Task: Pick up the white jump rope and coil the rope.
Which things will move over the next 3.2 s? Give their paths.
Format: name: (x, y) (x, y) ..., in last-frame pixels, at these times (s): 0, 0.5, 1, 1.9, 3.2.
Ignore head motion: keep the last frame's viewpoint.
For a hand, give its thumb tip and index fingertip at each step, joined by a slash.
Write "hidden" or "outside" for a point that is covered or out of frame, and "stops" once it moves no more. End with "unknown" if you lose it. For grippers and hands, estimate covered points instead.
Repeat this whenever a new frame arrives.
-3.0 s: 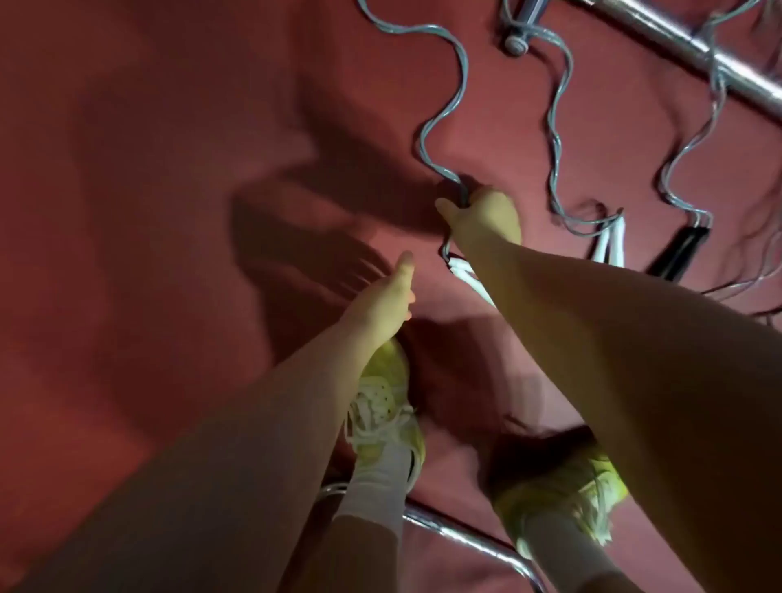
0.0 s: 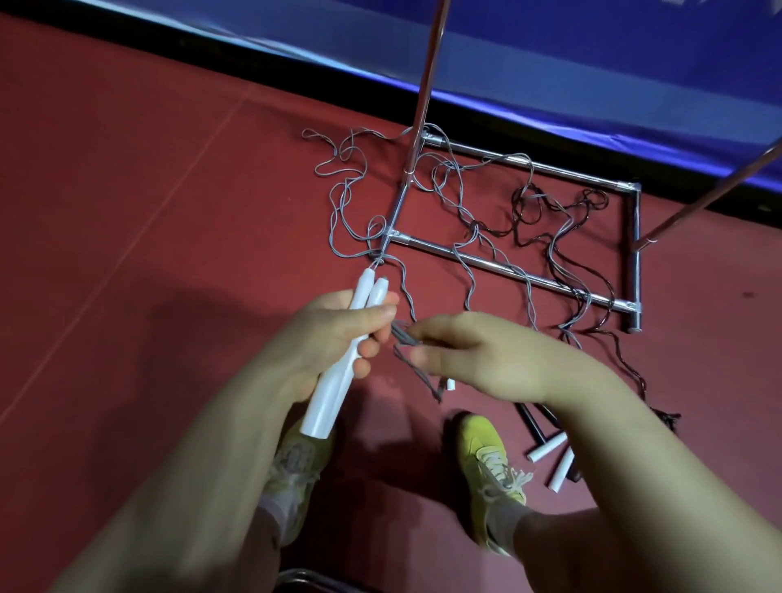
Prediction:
white-handled jump rope with gray cord: (348, 346) (414, 400) (368, 359) (371, 349) (373, 346)
right hand: (399, 366)/(398, 377) (421, 340)/(432, 342) (411, 299)/(404, 312) (414, 275)/(432, 333) (419, 268)/(412, 314)

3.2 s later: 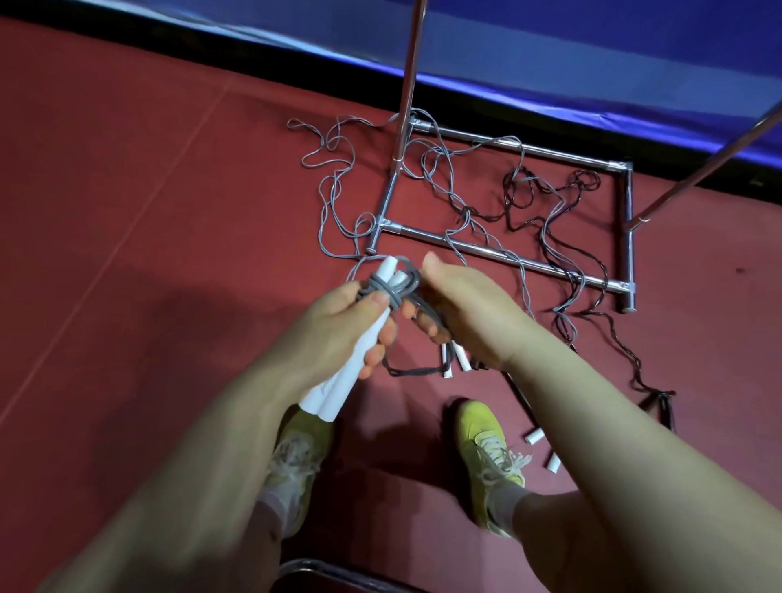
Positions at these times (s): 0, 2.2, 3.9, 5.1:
white-handled jump rope with gray cord: (363, 336) (390, 305) (395, 318) (400, 312)
left hand: (389, 294)/(398, 308) (391, 299)/(363, 336) (402, 323)/(372, 348) (384, 291)/(402, 334)
right hand: (406, 255)/(401, 302) (403, 269)/(392, 327) (400, 269)/(408, 336) (411, 259)/(415, 315)

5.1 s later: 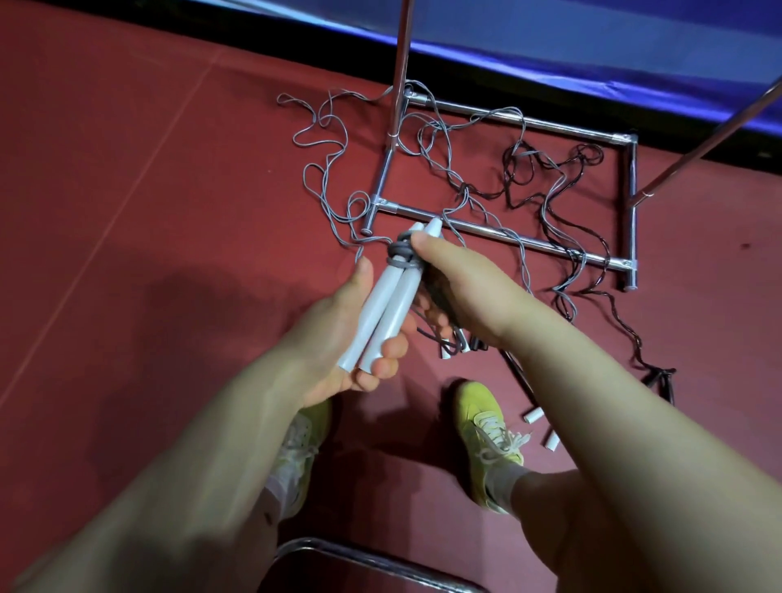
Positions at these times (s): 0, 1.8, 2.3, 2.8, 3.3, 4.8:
white-handled jump rope with gray cord: (392, 291) (388, 288) (386, 285) (407, 295) (390, 290) (393, 288)
left hand: (375, 269)/(396, 314) (377, 258)/(399, 304) (380, 285)/(368, 329) (394, 293)/(399, 320) (377, 274)/(388, 311) (373, 253)/(412, 328)
right hand: (402, 233)/(409, 293) (400, 232)/(390, 286) (399, 254)/(404, 324) (398, 244)/(418, 279) (399, 232)/(384, 291) (413, 230)/(418, 278)

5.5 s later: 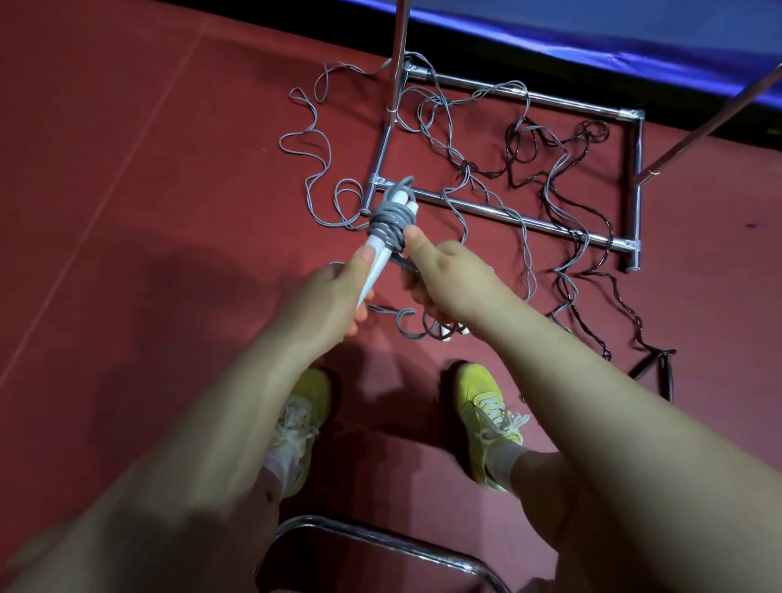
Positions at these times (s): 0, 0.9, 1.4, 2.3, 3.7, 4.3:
white-handled jump rope with gray cord: (381, 247) (385, 258) (387, 264) (390, 325) (383, 243) (358, 251)

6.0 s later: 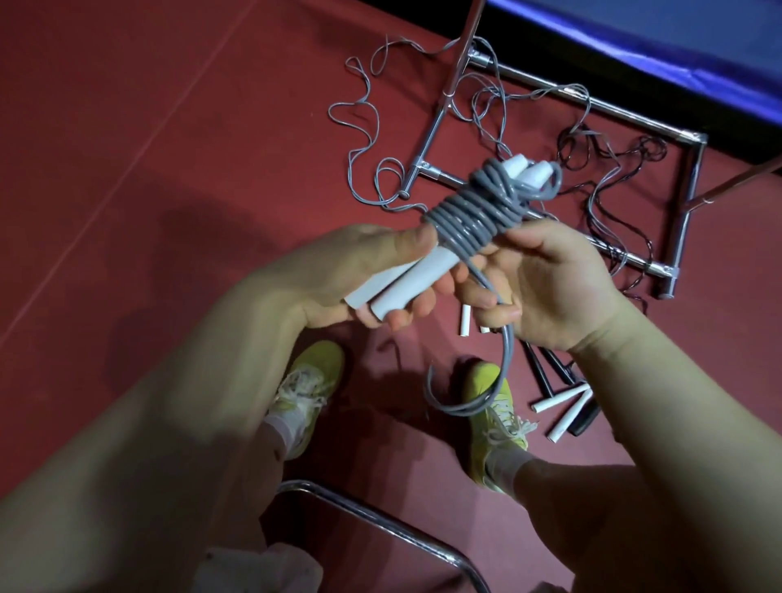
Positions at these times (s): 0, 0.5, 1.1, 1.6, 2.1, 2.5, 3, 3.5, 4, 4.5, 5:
white-handled jump rope with gray cord: (450, 237) (446, 243) (409, 207) (413, 232) (481, 358) (469, 370) (485, 392) (484, 356) (426, 236) (412, 243) (445, 336)
right hand: (501, 233)/(457, 263) (456, 206)/(454, 274) (457, 279)/(458, 281) (459, 261)/(457, 262) (470, 320)/(468, 321) (458, 338)/(458, 339) (460, 357)/(463, 354) (460, 332)/(457, 319) (434, 291)/(433, 307) (452, 298)/(456, 295) (457, 313)/(451, 318)

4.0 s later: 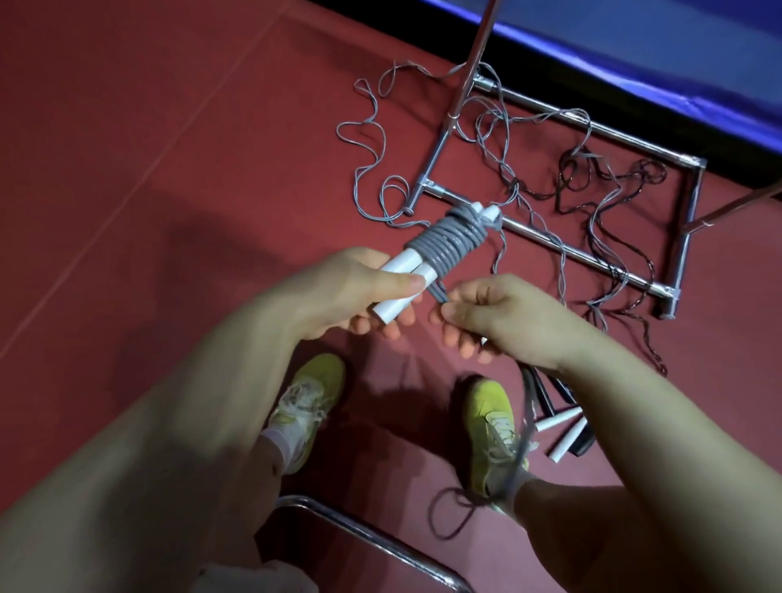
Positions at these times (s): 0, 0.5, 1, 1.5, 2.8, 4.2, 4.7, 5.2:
white-handled jump rope with gray cord: (431, 257) (417, 263) (449, 354) (479, 405) (429, 253) (455, 257) (457, 241) (450, 252)
left hand: (421, 281)/(419, 294) (413, 279)/(407, 295) (445, 368)/(431, 378) (452, 428)/(439, 436) (425, 275)/(420, 290) (455, 292)/(418, 304) (437, 238)/(484, 295) (440, 236)/(458, 301)
right hand: (438, 310)/(438, 326) (456, 317)/(460, 315) (461, 332)/(455, 338) (448, 363)/(448, 368) (432, 277)/(431, 319) (458, 241)/(459, 307) (465, 227)/(457, 286) (461, 233)/(477, 294)

